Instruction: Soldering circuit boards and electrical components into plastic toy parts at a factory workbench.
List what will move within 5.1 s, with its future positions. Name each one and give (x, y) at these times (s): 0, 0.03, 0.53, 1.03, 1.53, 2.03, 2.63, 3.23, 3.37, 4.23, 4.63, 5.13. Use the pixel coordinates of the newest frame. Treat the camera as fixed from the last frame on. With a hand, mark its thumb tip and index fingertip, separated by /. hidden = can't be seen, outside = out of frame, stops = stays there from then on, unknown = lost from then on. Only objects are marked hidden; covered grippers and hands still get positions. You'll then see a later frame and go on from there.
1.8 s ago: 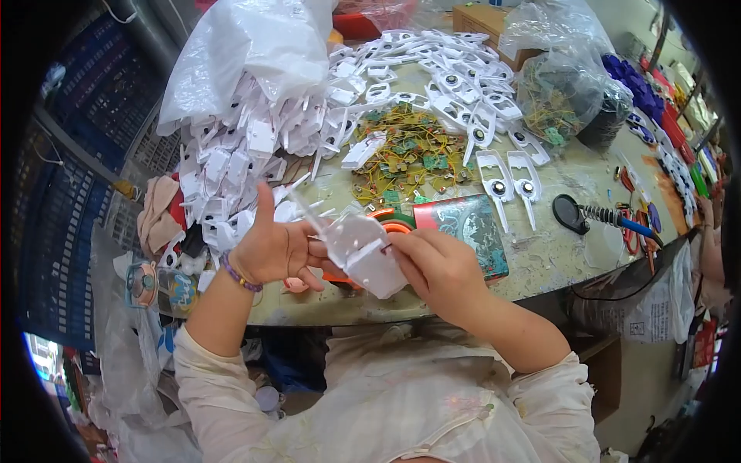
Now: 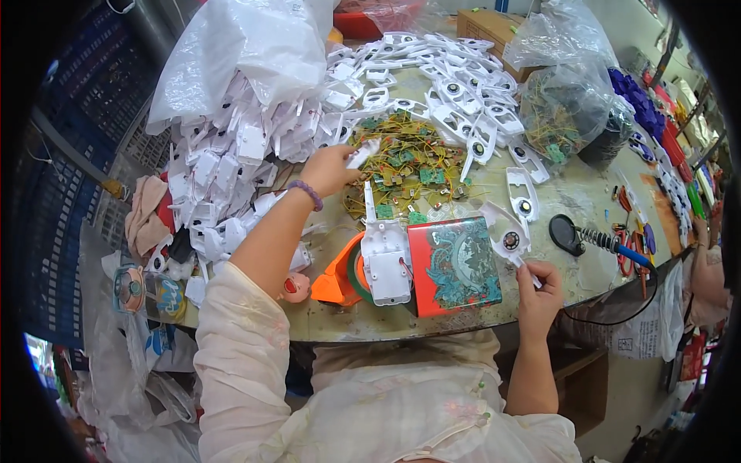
white plastic toy back shell: (362, 153) (359, 152) (305, 173) (376, 221) (380, 217) (303, 205) hidden hidden hidden (300, 209) stops
white toy front shell with speaker: (507, 236) (505, 236) (494, 238) (496, 240) (496, 240) (501, 234) (490, 239) stops
green circuit board with yellow wires: hidden hidden hidden hidden hidden hidden hidden (390, 123) (400, 127) (500, 200) (480, 206) (447, 265)
left hand: (358, 174)/(351, 156) (353, 172)/(348, 155) (287, 172)/(290, 170) (331, 232)/(344, 212) (328, 224)/(341, 200) (304, 225)/(302, 211) (399, 169)/(390, 158) (381, 134)/(381, 128) (384, 132)/(387, 129) (388, 265)/(403, 252) (401, 280)/(401, 268) (413, 278)/(415, 265)
right hand: (522, 269)/(527, 269) (520, 270)/(525, 270) (507, 275)/(511, 268) (510, 278)/(522, 256) (519, 274)/(529, 248) (512, 272)/(519, 272) (500, 279)/(509, 278) (514, 236)/(523, 220) (499, 222)/(505, 206) (496, 220)/(514, 181) (493, 226)/(495, 208) (456, 273)/(463, 254)

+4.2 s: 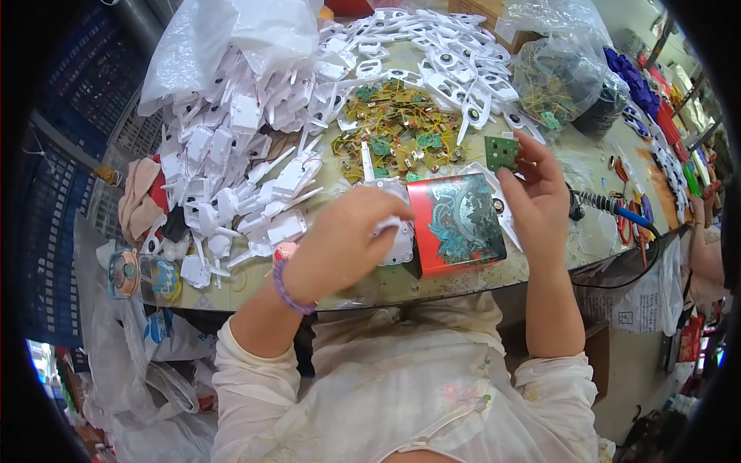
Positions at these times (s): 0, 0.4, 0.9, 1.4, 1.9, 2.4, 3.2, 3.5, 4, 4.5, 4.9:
green circuit board with yellow wires: (501, 154) (480, 161) (450, 220) (453, 217) (454, 222) (455, 222) (454, 219) (456, 222) (440, 225) (451, 224) (451, 224)
blue and black soldering iron: (618, 210) (618, 210) (618, 210) (618, 210) (618, 210) (618, 210) (618, 210) (618, 210) (612, 210) (611, 286) (533, 302)
left hand: (390, 221)/(405, 207) (403, 237)/(403, 225) (415, 235)/(417, 221) (410, 231)/(408, 223) (414, 236)/(416, 227) (421, 249)/(420, 235) (419, 248)/(424, 235) (422, 247)/(426, 238) (419, 251)/(420, 243) (426, 248)/(427, 241) (425, 250)/(428, 243)
right hand: (498, 174)/(514, 135) (495, 181)/(496, 163) (459, 228)/(466, 209) (444, 242)/(448, 229) (452, 255)/(445, 234) (448, 246)/(446, 231) (452, 243)/(453, 228) (458, 235)/(462, 204) (633, 207)/(630, 212) (641, 305)/(637, 305) (565, 341)/(572, 317)

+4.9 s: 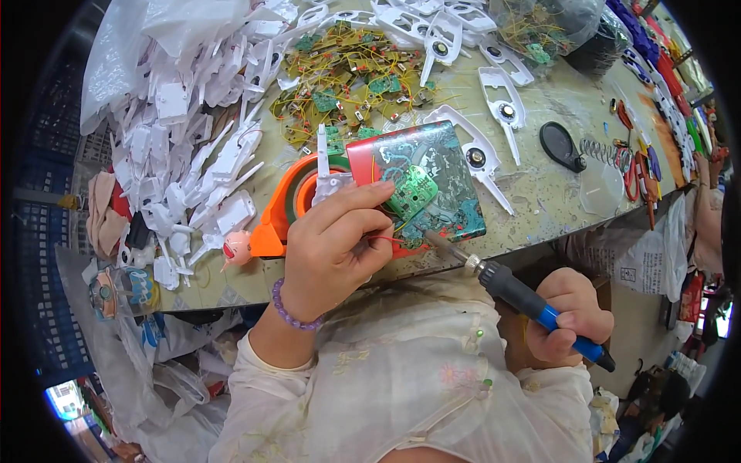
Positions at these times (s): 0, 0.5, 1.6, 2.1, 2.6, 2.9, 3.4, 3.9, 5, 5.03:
green circuit board with yellow wires: (411, 192) (413, 192) (413, 191) (414, 192) (407, 190) (404, 198) (404, 207) (417, 205) (408, 205) (408, 205)
blue and black soldering iron: (521, 297) (513, 290) (498, 297) (506, 298) (533, 282) (547, 271) (551, 268) (543, 267) (538, 275) (538, 275)
left hand: (381, 227)/(381, 221) (381, 227)/(382, 220) (382, 226)/(382, 221) (382, 226)/(383, 220) (382, 236)/(383, 224) (370, 252)/(382, 230) (371, 258)/(378, 243) (402, 231)/(401, 224) (391, 232)/(396, 223) (392, 232)/(397, 223)
right hand: (559, 357)/(571, 318) (549, 353)/(564, 313) (528, 362)/(546, 328) (540, 364)/(554, 330) (573, 347)/(582, 313) (595, 315)/(587, 293) (598, 308)/(588, 286) (591, 308)/(586, 283) (575, 317)/(575, 292) (574, 317)/(575, 292)

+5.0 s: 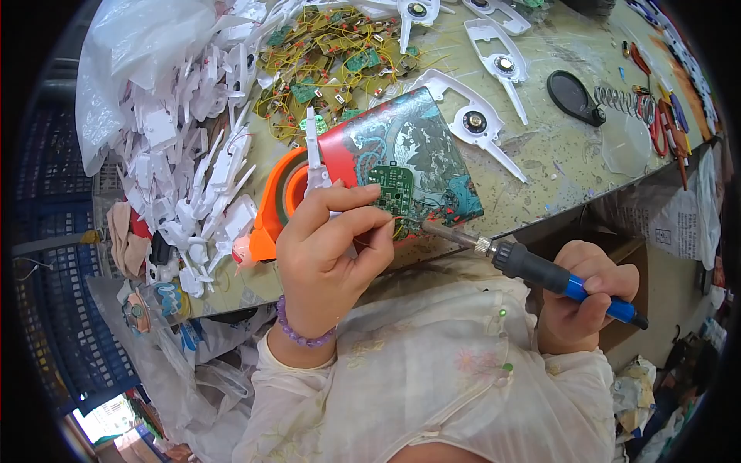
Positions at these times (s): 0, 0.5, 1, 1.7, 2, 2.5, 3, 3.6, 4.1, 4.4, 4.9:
white plastic toy back shell with wires: (321, 185) (321, 185) (321, 185) (321, 185) (321, 185) (321, 185) (321, 185) (321, 185) (317, 226) (320, 223) (308, 183)
green circuit board with yellow wires: (391, 191) (393, 192) (394, 191) (394, 191) (390, 193) (386, 192) (390, 194) (392, 188) (276, 227) (270, 229) (278, 225)
blue and black soldering iron: (538, 270) (527, 275) (527, 271) (519, 281) (512, 295) (667, 209) (666, 117) (655, 121) stops
left hand: (379, 223)/(379, 213) (377, 226)/(377, 216) (379, 227)/(380, 217) (382, 225)/(380, 218) (379, 228)/(378, 219) (376, 224)/(377, 214) (376, 226)/(374, 216) (395, 205)/(374, 161) (278, 251)/(253, 195) (274, 251)/(250, 201) (281, 248)/(259, 200)
right hand: (591, 314)/(595, 279) (588, 318)/(594, 283) (590, 318)/(597, 281) (580, 333)/(590, 294) (558, 353)/(573, 316) (684, 282)/(682, 256) (675, 101)/(669, 113) (516, 202)/(530, 182) (335, 259)/(304, 165) (354, 223)/(326, 184) (350, 245)/(301, 238)

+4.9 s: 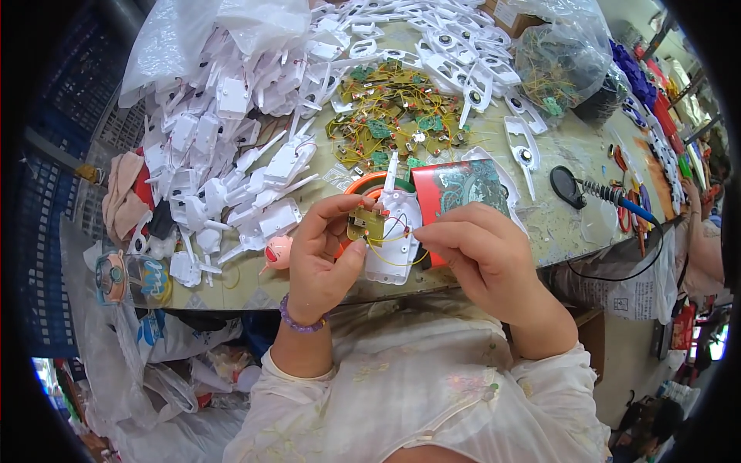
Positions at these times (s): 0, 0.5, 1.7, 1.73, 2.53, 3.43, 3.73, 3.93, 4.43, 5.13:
white toy front shell with speaker: (498, 183) (498, 183) (468, 225) stops
green circuit board with yellow wires: (366, 225) (408, 231) (395, 248) (398, 246) hidden hidden hidden hidden hidden hidden
blue and black soldering iron: (619, 199) (619, 199) (619, 199) (619, 199) (626, 202) (563, 249) (563, 249) (561, 250) (560, 241) (573, 251)
left hand: (358, 246)/(357, 198) (402, 235)/(415, 214) (416, 244)/(415, 230) (422, 241)/(420, 228) (445, 231)/(448, 225) (444, 239)/(451, 232) (445, 238)/(451, 233) (448, 239)/(451, 233) (450, 238)/(451, 234) (452, 242)/(454, 227)
right hand: (441, 249)/(421, 231) (432, 224)/(431, 210) (457, 310)/(459, 274) (456, 312)/(460, 274) (643, 204)/(639, 204) (609, 278)/(600, 261) (609, 277)/(602, 260) (605, 280)/(601, 261) (610, 261)/(601, 251) (613, 294)/(601, 279)

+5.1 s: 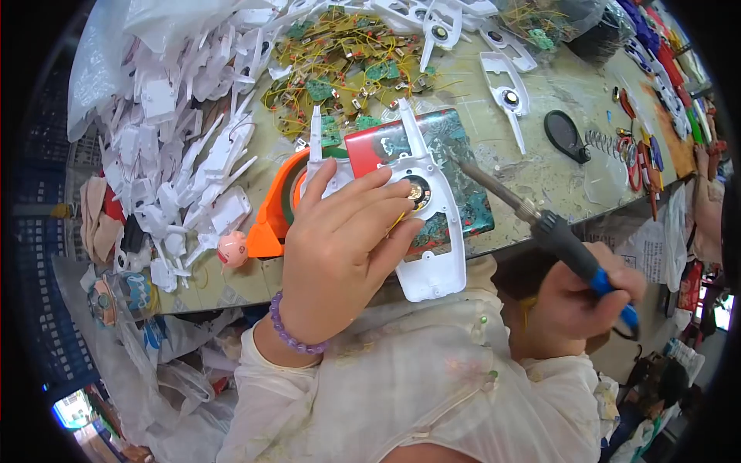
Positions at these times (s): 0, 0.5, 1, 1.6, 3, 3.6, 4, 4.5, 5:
white toy front shell with speaker: (425, 212) (425, 212) (425, 212) (425, 212) (425, 212) (414, 205) (404, 204) (409, 199) (409, 199)
blue and black soldering iron: (570, 249) (545, 225) (550, 221) (557, 226) (552, 260) (539, 219) (497, 217) (545, 238) (540, 241)
left hand: (404, 227)/(404, 209) (378, 260)/(355, 229) (325, 268)/(323, 219) (377, 253)/(382, 236) (401, 205)/(394, 208) (386, 231)/(387, 217) (390, 215)/(382, 208) (387, 210)/(382, 214) (393, 212)/(386, 215)
right hand: (620, 305)/(607, 278) (578, 289)/(582, 245) (589, 283)/(586, 239) (588, 291)/(589, 247) (579, 315)/(592, 284) (558, 277)/(573, 248) (493, 300)/(525, 259) (591, 289)/(591, 250) (597, 298)/(592, 258)

